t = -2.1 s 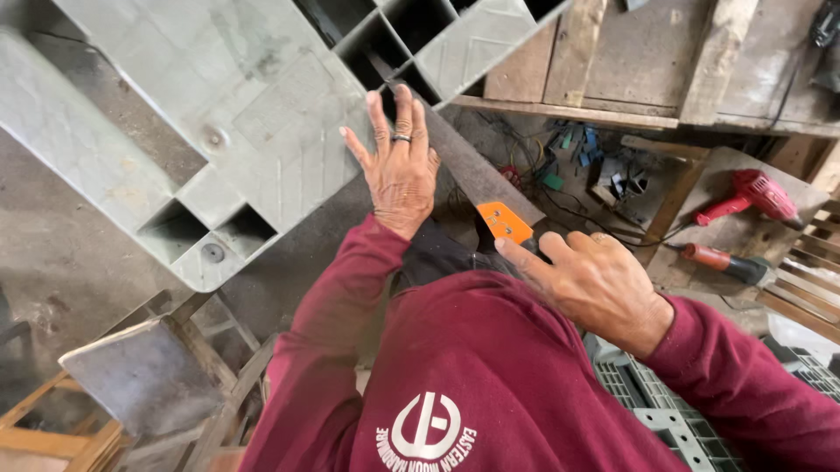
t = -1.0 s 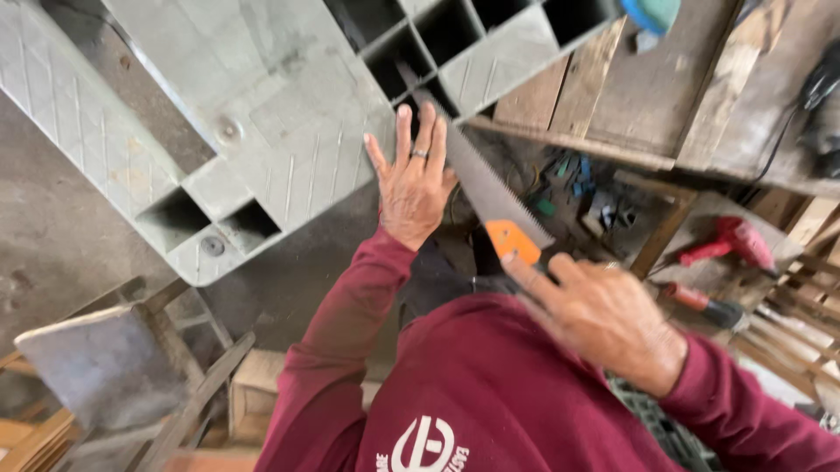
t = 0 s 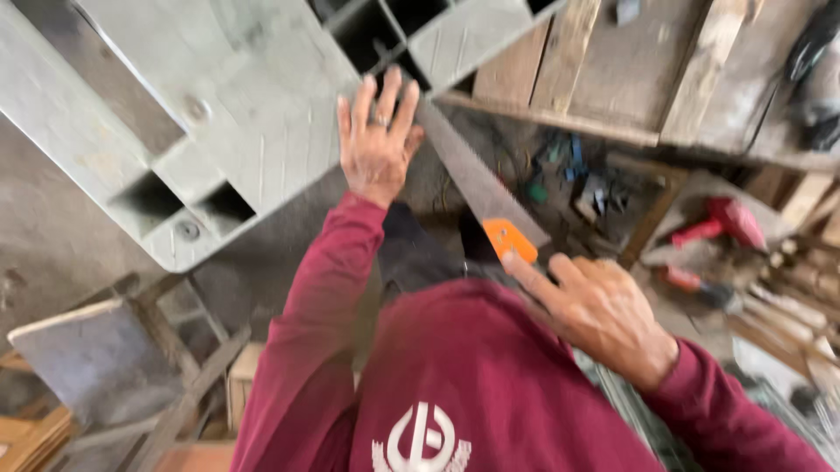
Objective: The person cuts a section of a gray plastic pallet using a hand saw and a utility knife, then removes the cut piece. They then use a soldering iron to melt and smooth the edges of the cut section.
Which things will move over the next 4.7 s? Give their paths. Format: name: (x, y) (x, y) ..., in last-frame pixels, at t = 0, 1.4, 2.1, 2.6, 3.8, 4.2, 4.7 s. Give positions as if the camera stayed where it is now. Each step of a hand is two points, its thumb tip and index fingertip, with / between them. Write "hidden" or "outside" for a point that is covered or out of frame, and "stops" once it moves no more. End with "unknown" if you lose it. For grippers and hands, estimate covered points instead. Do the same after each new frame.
orange-handled hand saw: (504, 229) (502, 203) (479, 180) (501, 210) (518, 170) (559, 173) (544, 124)
left hand: (423, 124)/(415, 86) (432, 121)/(412, 68) (428, 121)/(401, 68) (432, 121)/(408, 62) (441, 129)/(408, 63) (437, 96)/(386, 34) (438, 85)/(389, 22)
right hand: (551, 299)/(520, 263) (518, 254)/(507, 215) (494, 248)/(483, 200) (513, 262)/(500, 218) (560, 228)/(542, 192) (599, 202)/(565, 170) (593, 173)/(576, 135)

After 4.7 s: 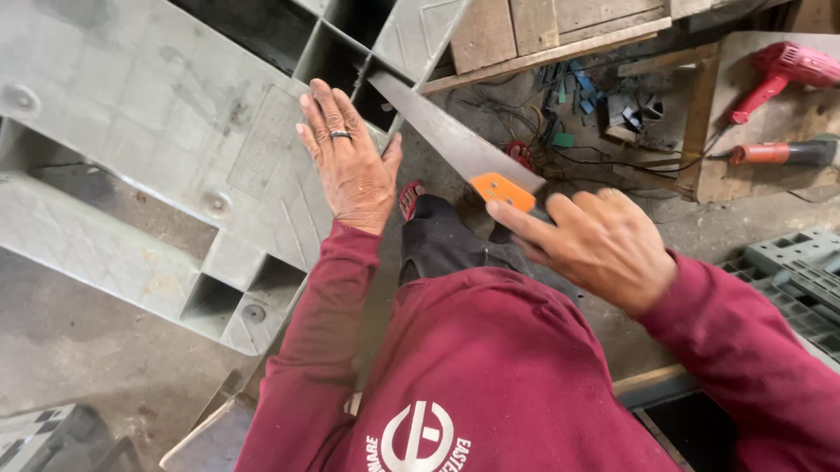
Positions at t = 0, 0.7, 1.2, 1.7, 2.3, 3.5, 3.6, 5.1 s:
orange-handled hand saw: (493, 185) (512, 233) (590, 282) (551, 313) (522, 50) stops
small blue-handled saw: hidden hidden (655, 36) (655, 36) (655, 36) (438, 169) (434, 168) (447, 178)
left hand: (402, 135)/(334, 86) (407, 144)/(345, 84) (390, 122)/(382, 112) (385, 116)/(380, 114) (404, 141)/(389, 118) (396, 114)/(390, 105) (396, 112)/(390, 105) (341, 104)/(342, 101)
right hand: (531, 248)/(502, 211) (546, 303)/(532, 267) (564, 385)/(593, 321) (519, 382)/(533, 324) (490, 45)/outside (454, 232)/(452, 182) (453, 224)/(447, 174) (455, 227)/(459, 182)

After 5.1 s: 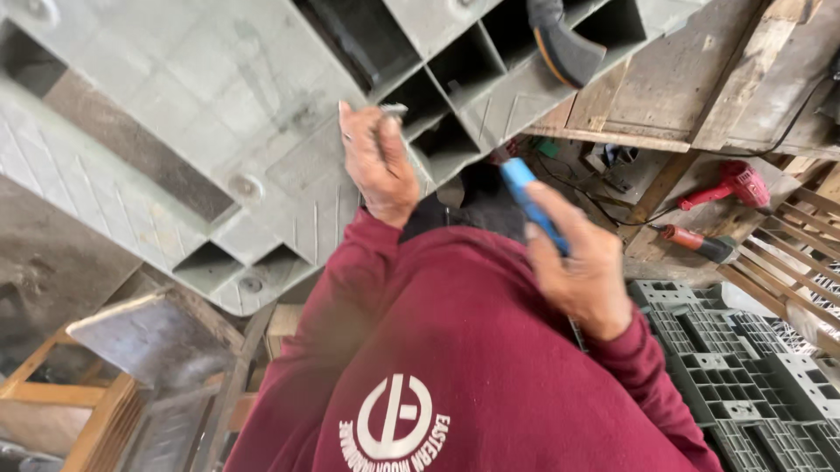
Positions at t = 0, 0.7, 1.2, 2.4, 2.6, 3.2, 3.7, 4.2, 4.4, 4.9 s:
small blue-handled saw: (521, 181) (536, 252) (547, 258) (737, 167) (769, 146) (782, 123) stops
small gray plastic piece: (391, 110) (451, 240) (522, 248) hidden hidden hidden hidden hidden hidden hidden
small gray plastic piece: (688, 43) (688, 43) (688, 43) (722, 60) (727, 62) hidden hidden hidden hidden hidden
left hand: (395, 120)/(393, 116) (451, 250)/(449, 240) (516, 254)/(519, 252) (667, 61)/(668, 49) (688, 66)/(685, 58) (764, 105)/(763, 89) (635, 148)/(628, 107) outside outside outside
right hand: (531, 226)/(534, 183) (559, 301)/(556, 268) (568, 304)/(562, 266) (758, 187)/(784, 172) (785, 172)/(826, 157) (794, 122)/(819, 94) (624, 156)/(631, 131) (364, 51)/outside (308, 18)/outside outside

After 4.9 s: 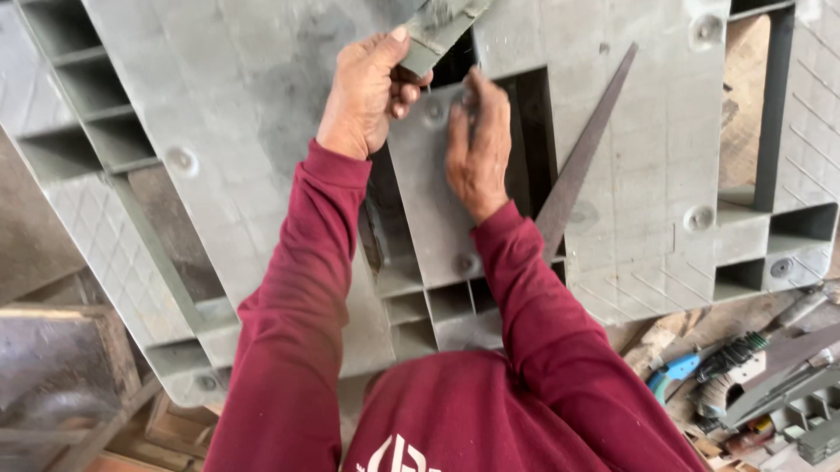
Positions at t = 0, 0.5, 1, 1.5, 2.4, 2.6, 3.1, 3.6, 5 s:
orange-handled hand saw: (551, 229) (551, 229) (551, 229) (551, 229) (551, 229) (551, 229) (551, 229) (551, 229) (507, 153)
flat gray plastic strip: (444, 26) (370, 213) (283, 251) (314, 269) (333, 291) (337, 300) (317, 302) (347, 213) (387, 177)
left hand: (406, 34)/(416, 50) (334, 228)/(336, 217) (283, 254)/(283, 239) (298, 250)/(299, 247) (300, 271)/(320, 280) (312, 274)/(325, 283) (329, 269)/(338, 251) (358, 246)/(353, 196) (374, 238)/(373, 185)
right hand: (461, 100)/(479, 60) (354, 208)/(359, 199) (266, 248)/(268, 236) (334, 259)/(334, 247) (397, 285)/(375, 285) (410, 307)/(384, 298) (340, 299)/(352, 291) (373, 222)/(357, 246) (487, 171)/(507, 140)

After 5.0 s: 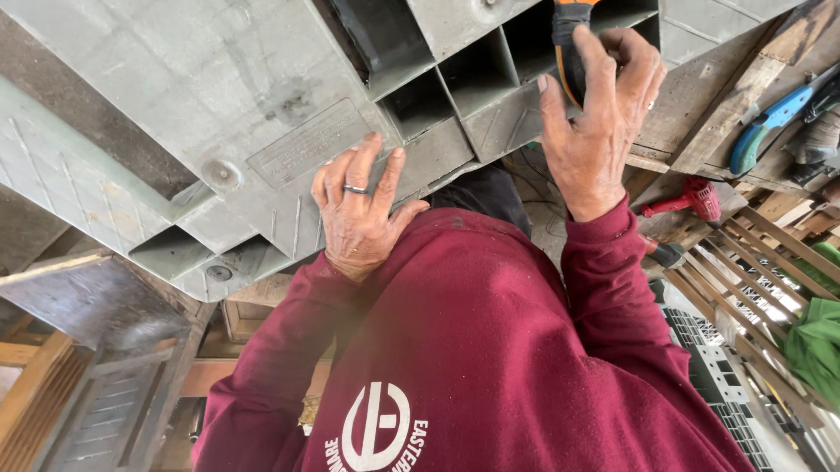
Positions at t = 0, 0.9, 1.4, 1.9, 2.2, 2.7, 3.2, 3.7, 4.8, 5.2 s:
orange-handled hand saw: (572, 20) (606, 341) (584, 350) (578, 356) (593, 343) (558, 312) (574, 203) (514, 9) stops
small blue-handled saw: (785, 109) (785, 109) (785, 109) (785, 109) (785, 109) (785, 109) (785, 109) (785, 109) (484, 176) (451, 182)
flat gray plastic strip: (417, 164) (411, 168) (408, 165) (407, 160) (409, 157) (408, 164) (423, 157) (400, 188) (425, 141) (396, 130)
left hand: (422, 205)/(400, 153) (421, 201)/(398, 153) (419, 199)/(394, 150) (418, 196)/(397, 144) (421, 196)/(398, 144) (419, 197)/(400, 144) (425, 190)/(409, 139) (407, 213)/(382, 174) (428, 177)/(412, 128) (407, 167)/(387, 115)
right hand: (550, 79)/(579, 27) (641, 426)/(661, 378) (631, 427)/(642, 379) (616, 445)/(627, 379) (651, 452)/(658, 395) (557, 363)/(569, 310) (555, 240)/(597, 203) (663, 87)/(710, 46) (507, 229)/(516, 176) (471, 238)/(484, 186)

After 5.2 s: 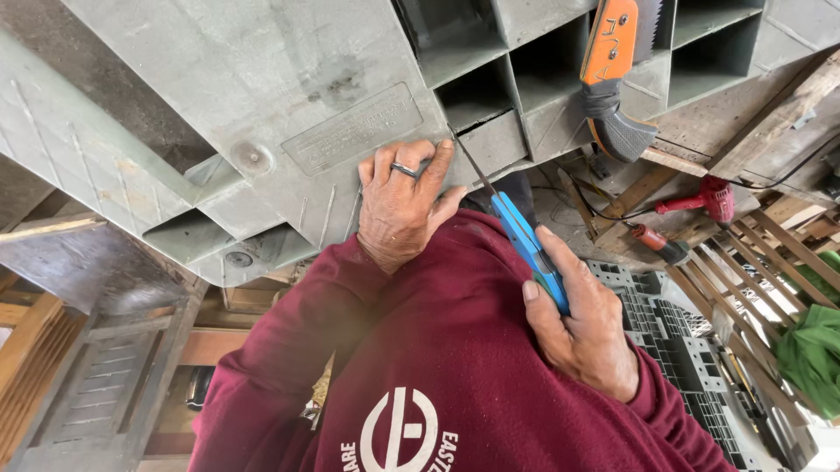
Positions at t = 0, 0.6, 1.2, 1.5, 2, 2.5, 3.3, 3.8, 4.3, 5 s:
small blue-handled saw: (516, 226) (496, 233) (490, 221) (477, 188) (500, 225) (473, 181) (434, 76) (395, 68) (408, 75) outside
flat gray plastic strip: (457, 157) (455, 155) (456, 151) (454, 148) (453, 146) (453, 147) outside outside outside outside
left hand: (462, 194)/(451, 143) (460, 194)/(449, 140) (459, 194)/(448, 139) (459, 191)/(448, 135) (459, 190)/(448, 130) (453, 193)/(448, 136) (359, 49)/outside (352, 36)/outside (345, 29)/outside (353, 2)/outside
right hand: (530, 286)/(550, 231) (507, 302)/(524, 242) (498, 276)/(513, 215) (488, 245)/(505, 185) (510, 291)/(526, 226) (483, 238)/(497, 175) (447, 140)/(458, 72) (399, 108)/(407, 35) (416, 111)/(428, 48) outside

